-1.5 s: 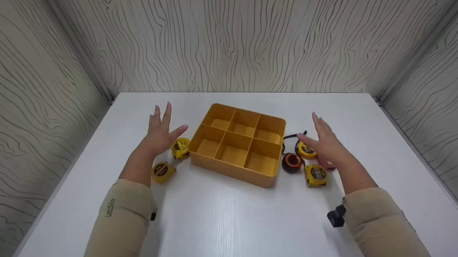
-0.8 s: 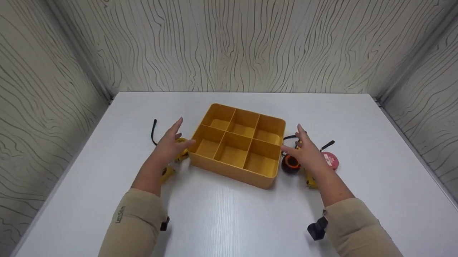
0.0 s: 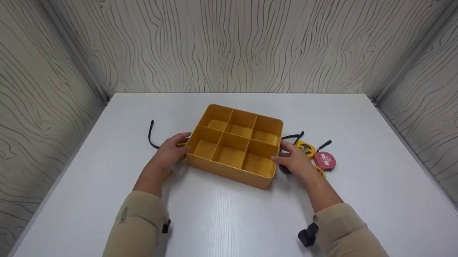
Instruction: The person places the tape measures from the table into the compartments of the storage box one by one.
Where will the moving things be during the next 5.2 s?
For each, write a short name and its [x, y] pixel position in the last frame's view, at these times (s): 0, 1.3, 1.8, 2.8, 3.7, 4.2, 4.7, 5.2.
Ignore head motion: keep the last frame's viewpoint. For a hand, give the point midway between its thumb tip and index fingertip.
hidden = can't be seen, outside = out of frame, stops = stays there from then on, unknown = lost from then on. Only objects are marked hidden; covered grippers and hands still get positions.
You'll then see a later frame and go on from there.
yellow six-compartment storage box: [235, 144] [233, 150] [235, 153] [236, 160] [237, 165] stops
left hand: [198, 146] [199, 149] [200, 150] [200, 160] [201, 164] stops
right hand: [281, 153] [280, 156] [282, 158] [283, 162] [284, 167] [285, 168] [296, 160] [319, 150]

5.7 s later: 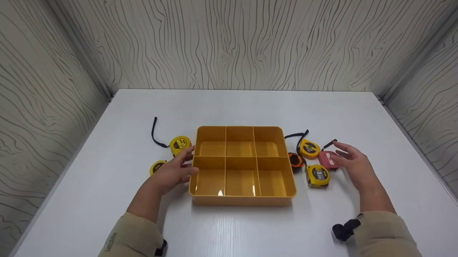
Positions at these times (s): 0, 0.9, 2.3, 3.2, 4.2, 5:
pink tape measure: [329, 160] [330, 159] [334, 155] [333, 138] [311, 130] [294, 134]
right hand: [337, 154] [335, 162] [339, 160] [339, 142] [317, 135] [298, 140]

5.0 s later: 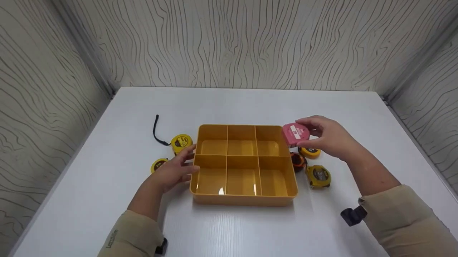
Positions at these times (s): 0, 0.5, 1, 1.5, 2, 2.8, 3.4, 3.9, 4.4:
pink tape measure: [296, 133] [286, 132] [282, 134] [281, 136] [284, 141] [285, 142] [267, 153] stops
right hand: [300, 140] [291, 138] [287, 140] [287, 141] [291, 147] [292, 148] [293, 147] [296, 145] [300, 143]

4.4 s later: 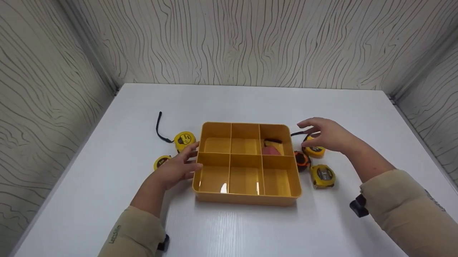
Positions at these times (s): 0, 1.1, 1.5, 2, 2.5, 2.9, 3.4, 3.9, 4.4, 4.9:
yellow 3 m tape measure: [323, 176] [323, 176] [323, 176] [323, 175] [324, 172] [329, 155] [332, 137] [333, 127] [334, 119] [334, 116]
right hand: [304, 142] [333, 155] [326, 170] [324, 180] [326, 177] [331, 161] [333, 143] [334, 134] [337, 127] [338, 124]

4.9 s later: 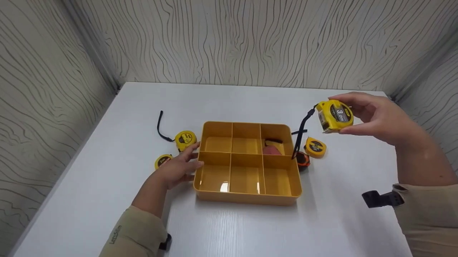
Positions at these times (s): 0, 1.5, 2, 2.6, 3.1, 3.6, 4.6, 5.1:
yellow 3 m tape measure: [336, 116] [289, 170] [287, 173] [287, 172] [286, 171] [285, 170] [280, 174] [280, 174]
right hand: [339, 124] [292, 177] [289, 181] [290, 182] [289, 179] [288, 179] [291, 176] [292, 174]

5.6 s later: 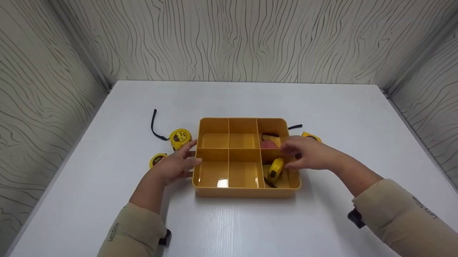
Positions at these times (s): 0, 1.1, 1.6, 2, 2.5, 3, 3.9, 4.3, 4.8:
black and orange tape measure: [298, 156] [298, 156] [299, 154] [300, 155] [306, 136] [308, 113] [280, 102] [261, 110] [251, 120]
right hand: [288, 165] [300, 155] [299, 161] [300, 162] [309, 143] [312, 121] [284, 110] [264, 118] [256, 128]

